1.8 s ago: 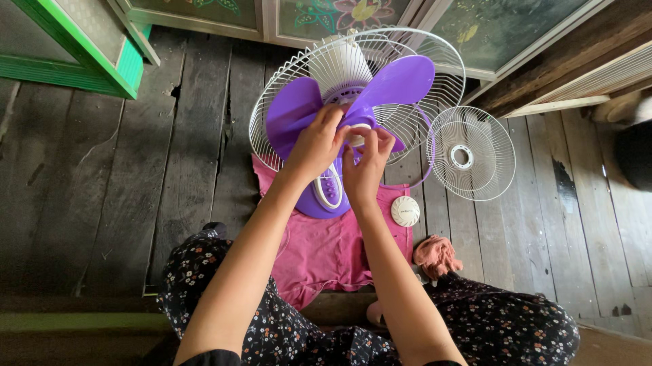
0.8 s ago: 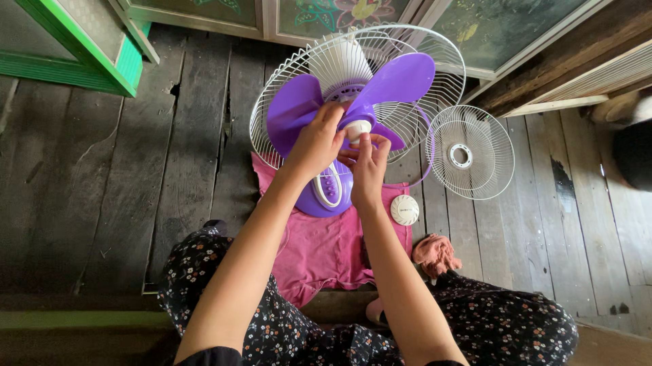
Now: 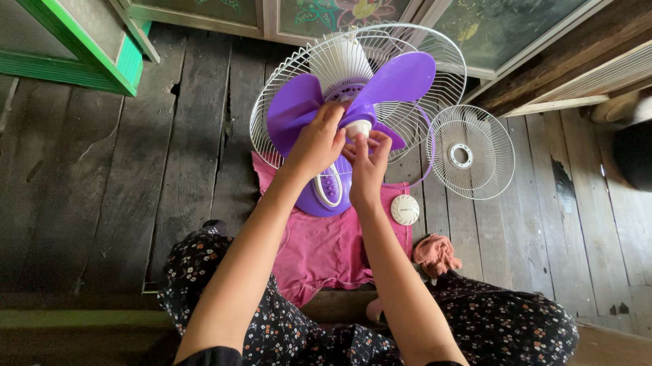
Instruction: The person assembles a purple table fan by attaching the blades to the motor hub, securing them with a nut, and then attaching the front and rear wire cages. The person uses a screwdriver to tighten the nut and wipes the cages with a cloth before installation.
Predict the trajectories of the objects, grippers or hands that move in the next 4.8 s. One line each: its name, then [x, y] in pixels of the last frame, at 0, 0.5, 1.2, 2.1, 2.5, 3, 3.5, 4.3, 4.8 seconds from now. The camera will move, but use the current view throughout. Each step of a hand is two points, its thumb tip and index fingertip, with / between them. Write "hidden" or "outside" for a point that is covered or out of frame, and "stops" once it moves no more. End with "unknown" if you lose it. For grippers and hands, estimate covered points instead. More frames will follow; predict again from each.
right hand: [361, 135]/[368, 131] [367, 136]/[370, 134] [360, 132]/[370, 127] [361, 141]/[369, 128] [374, 142]/[380, 130] [364, 150]/[380, 124] [363, 146]/[371, 127] [352, 159]/[344, 133] [367, 127]/[355, 132]

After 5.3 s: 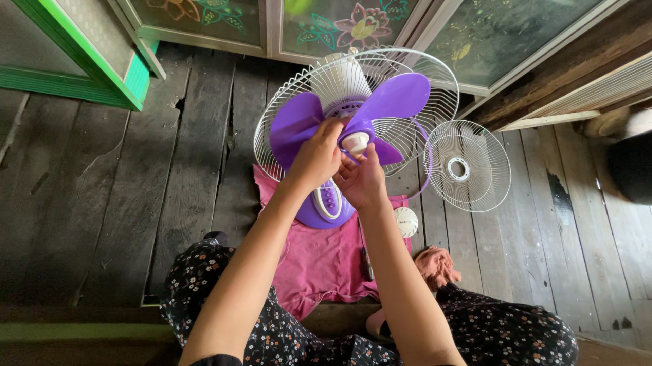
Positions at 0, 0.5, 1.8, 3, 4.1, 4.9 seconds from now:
left hand: [335, 144]/[346, 118] [333, 145]/[343, 119] [343, 134]/[339, 132] [303, 125]/[302, 115] [297, 126]/[293, 122] [295, 127]/[286, 134]
right hand: [371, 144]/[350, 147] [354, 148]/[363, 146] [370, 144]/[359, 149] [356, 138]/[359, 145] [361, 135]/[363, 143] [345, 143]/[358, 139]

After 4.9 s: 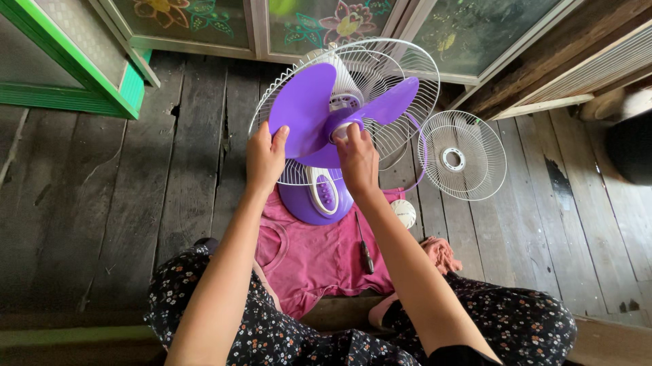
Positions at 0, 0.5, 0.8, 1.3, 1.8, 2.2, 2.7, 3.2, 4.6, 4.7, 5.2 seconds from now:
purple plastic rim ring: [390, 150] [390, 150] [390, 150] [390, 150] [390, 150] [390, 150] [390, 150] [390, 150] [390, 150] [394, 151] [425, 185]
left hand: [286, 126]/[279, 134] [286, 126]/[280, 127] [284, 130]/[278, 125] [272, 141]/[273, 139] [272, 141]/[274, 137] [281, 155]/[279, 153] [325, 215]/[323, 208] [347, 237]/[345, 233] [352, 215]/[349, 213] [362, 210]/[360, 206] [376, 214]/[373, 199]
right hand: [337, 139]/[349, 135] [336, 142]/[346, 136] [335, 144]/[350, 130] [335, 136]/[351, 135] [334, 136]/[352, 135] [349, 170]/[361, 163] [384, 232]/[388, 226] [400, 226]/[400, 225] [407, 189]/[401, 183] [414, 189]/[406, 185] [471, 189]/[463, 184]

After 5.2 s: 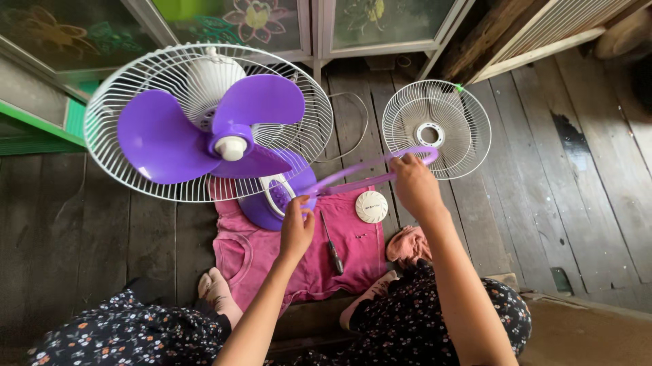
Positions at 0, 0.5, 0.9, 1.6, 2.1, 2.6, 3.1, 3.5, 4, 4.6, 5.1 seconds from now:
purple plastic rim ring: [365, 173] [352, 206] [326, 177] [325, 197] [329, 202] [332, 183] [347, 184] [345, 190] [358, 172] [344, 192] [379, 151]
peach wiping cloth: [409, 246] [409, 246] [421, 241] [410, 211] [348, 202] [317, 209] [340, 199] [366, 179] [332, 210] [385, 164] [355, 193]
left hand: [312, 211]/[306, 196] [325, 228]/[320, 216] [309, 223]/[318, 221] [335, 220]/[339, 222] [338, 236]/[338, 230] [310, 244]/[318, 247] [307, 263]/[315, 271] [303, 280]/[301, 286] [326, 247]/[331, 236] [297, 270]/[300, 262] [348, 219]/[356, 208]
right hand: [402, 173]/[394, 168] [423, 179]/[429, 150] [402, 232]/[407, 231] [420, 205]/[411, 203] [355, 197]/[357, 180] [327, 194]/[328, 176] [345, 190]/[352, 163] [371, 165]/[375, 139] [340, 205]/[345, 192] [394, 153]/[390, 132] [361, 190]/[365, 177]

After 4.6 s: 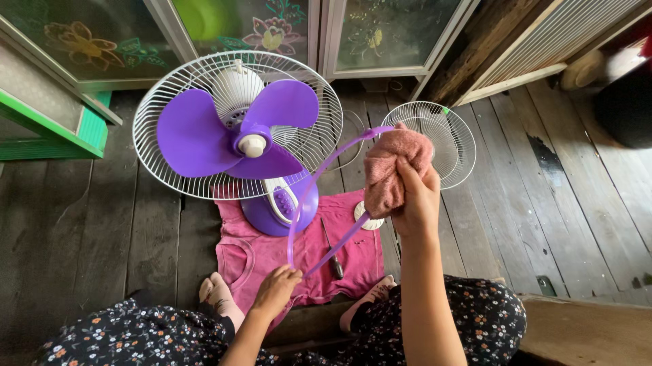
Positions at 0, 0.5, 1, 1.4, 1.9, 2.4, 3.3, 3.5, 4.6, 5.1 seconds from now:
purple plastic rim ring: [346, 201] [381, 162] [367, 159] [364, 150] [380, 186] [342, 199] [253, 138] [245, 133] stops
peach wiping cloth: [394, 169] [365, 196] [373, 179] [348, 208] [443, 226] [430, 234] [382, 243] stops
left hand: [297, 278]/[301, 270] [352, 225]/[358, 216] [319, 215]/[340, 222] [350, 145]/[360, 152] [364, 157]/[372, 161] [338, 167]/[341, 176] [141, 168]/[130, 153] [136, 161]/[125, 149] [139, 156]/[133, 147] [141, 157]/[136, 147]
right hand: [399, 161]/[395, 143] [368, 195]/[372, 183] [376, 170]/[378, 149] [356, 212]/[359, 194] [453, 219]/[444, 206] [425, 214]/[453, 195] [361, 95]/[362, 98] [352, 98]/[352, 95] [344, 106]/[346, 105] [341, 108]/[343, 107]

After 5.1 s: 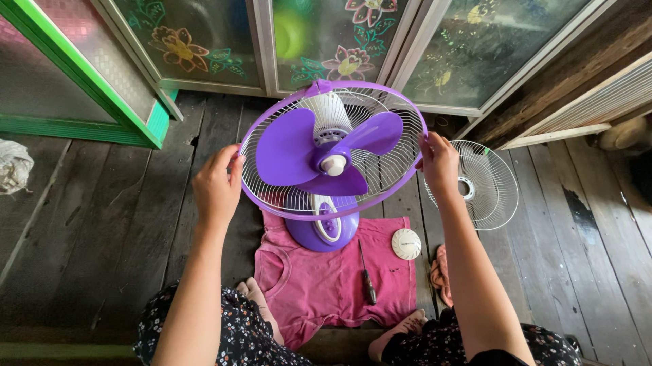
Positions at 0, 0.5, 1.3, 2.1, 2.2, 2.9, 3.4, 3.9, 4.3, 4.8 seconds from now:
left hand: [241, 156]/[237, 147] [243, 173]/[237, 169] [271, 199]/[265, 195] [272, 201]/[264, 195] [271, 201]/[264, 196] [249, 190]/[244, 184] [249, 140]/[250, 123] [274, 117]/[269, 112] stops
right hand: [418, 139]/[419, 138] [411, 163]/[413, 164] [363, 197]/[360, 198] [369, 195]/[368, 195] [370, 195]/[369, 193] [410, 166]/[407, 166] [417, 135]/[419, 134] [395, 102]/[396, 88] [376, 91]/[377, 86] [385, 99]/[381, 85]

